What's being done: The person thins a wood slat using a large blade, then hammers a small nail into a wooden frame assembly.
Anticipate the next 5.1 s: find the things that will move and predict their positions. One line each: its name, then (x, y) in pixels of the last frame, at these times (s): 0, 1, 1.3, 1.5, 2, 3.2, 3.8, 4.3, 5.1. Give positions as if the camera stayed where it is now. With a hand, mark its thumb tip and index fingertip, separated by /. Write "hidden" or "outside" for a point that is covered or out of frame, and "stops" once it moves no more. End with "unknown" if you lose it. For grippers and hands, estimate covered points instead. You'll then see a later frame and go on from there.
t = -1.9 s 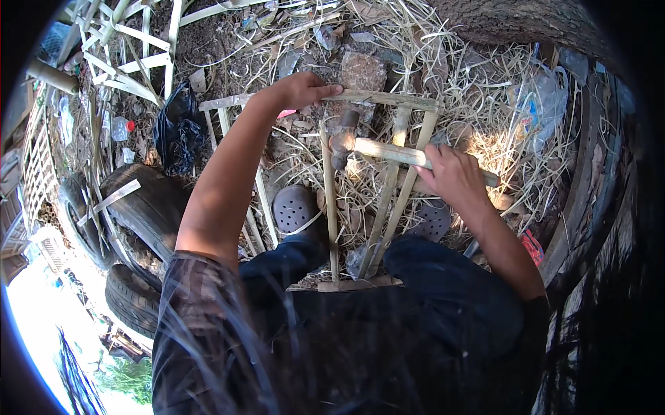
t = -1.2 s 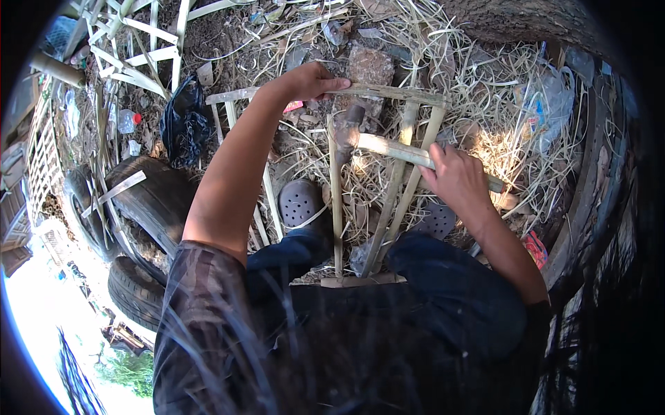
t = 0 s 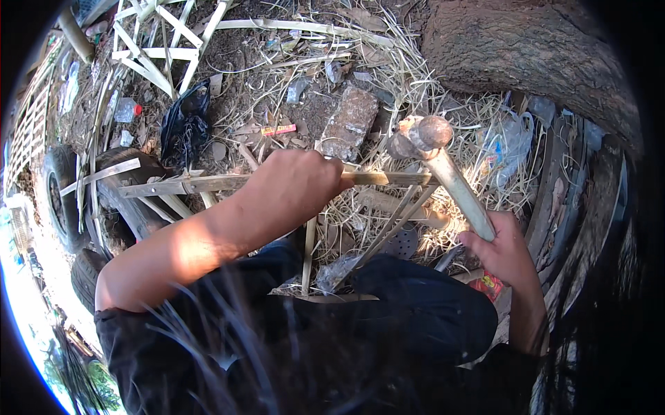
hammer with pale wooden handle: (447, 174) (484, 328) (479, 341) (463, 333) (484, 341) (523, 236) (468, 235) (471, 251) (471, 251)
bamboo slat frame assembly: (291, 182) (286, 290) (292, 284) (292, 279) (284, 266) (304, 299) (317, 377) (323, 345) (318, 357)
left hand: (340, 185)/(319, 182) (362, 308)/(359, 308) (367, 307)/(370, 301) (372, 296)/(371, 289) (361, 280)/(353, 279) (331, 304)/(314, 304) (287, 364)/(283, 364) (310, 346)/(298, 343) (293, 353)/(285, 346)
right hand: (465, 234)/(471, 238) (480, 384)/(495, 370) (473, 392)/(491, 379) (478, 386)/(493, 379) (475, 381)/(491, 373) (517, 272)/(526, 265) (461, 261)/(470, 257) (495, 366)/(479, 358) (392, 353)/(372, 382)

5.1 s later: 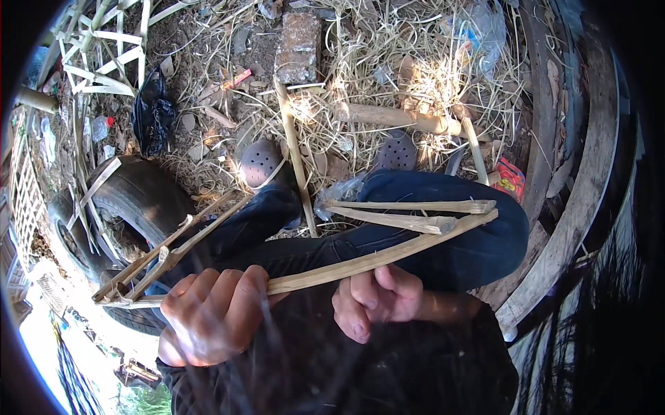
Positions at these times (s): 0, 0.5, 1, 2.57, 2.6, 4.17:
bamboo slat frame assembly: (296, 280) (311, 287) (313, 265) (305, 261) (305, 261) (208, 145)
left hand: (268, 280)/(251, 270) (266, 281)/(256, 275) (275, 271)/(246, 256) (251, 266)/(220, 257) (250, 267)/(219, 256) (217, 160)/(182, 154)
right hand: (388, 263)/(373, 307) (417, 261)/(399, 311) (402, 258)/(394, 302) (378, 299)/(339, 304) (376, 301)/(339, 305) (327, 293)/(314, 286)

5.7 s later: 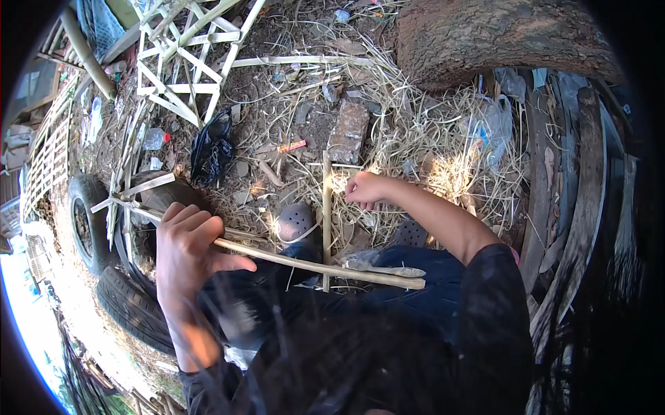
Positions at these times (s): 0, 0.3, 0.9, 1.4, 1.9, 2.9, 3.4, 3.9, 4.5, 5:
bamboo slat frame assembly: (265, 255) (254, 255) (248, 240) (268, 195) (319, 113) (315, 142) stops
single bamboo slat: (327, 220) (322, 222) (315, 217) (333, 210) (342, 199) (335, 191) (337, 206) stops
left hand: (255, 268)/(207, 242) (253, 272)/(204, 240) (263, 259)/(215, 234) (274, 203)/(229, 188) (334, 121)/(305, 118) (332, 148)/(306, 147) stops
right hand: (349, 199)/(353, 200) (318, 194)/(328, 185) (307, 194)/(313, 188) (338, 179)/(337, 184) (354, 175)/(351, 180) (343, 171)/(353, 173) (341, 184)/(339, 181) (344, 182)/(342, 180) (345, 184)/(344, 184) (344, 180)/(341, 178)

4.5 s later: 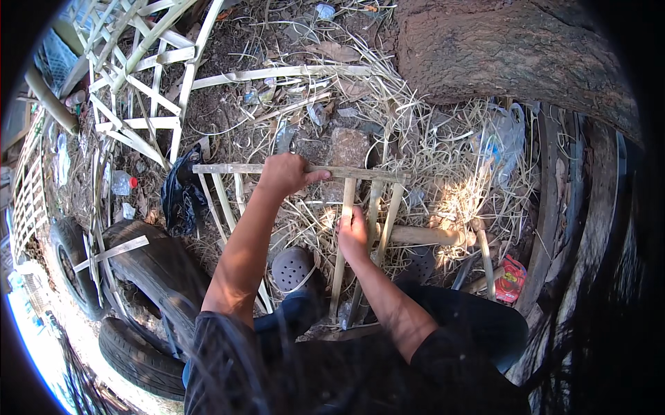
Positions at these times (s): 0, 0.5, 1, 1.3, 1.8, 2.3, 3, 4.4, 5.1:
hammer with pale wooden handle: (484, 249) (484, 249) (484, 249) (484, 249) (484, 249) (484, 249) (488, 245) (387, 197) (389, 197)
left hand: (330, 178)/(303, 177) (330, 178)/(301, 177) (335, 177)/(303, 177) (334, 178)/(303, 176) (331, 175)/(293, 175) (326, 174)/(290, 172) (333, 177)/(293, 173) stops
right hand: (345, 215)/(343, 213) (344, 213)/(341, 210) (346, 214)/(342, 211) (345, 213)/(341, 212) (329, 235)/(352, 214) (474, 254)/(480, 226) (480, 268)/(482, 263) (401, 220)/(407, 219) (409, 217)/(411, 214)

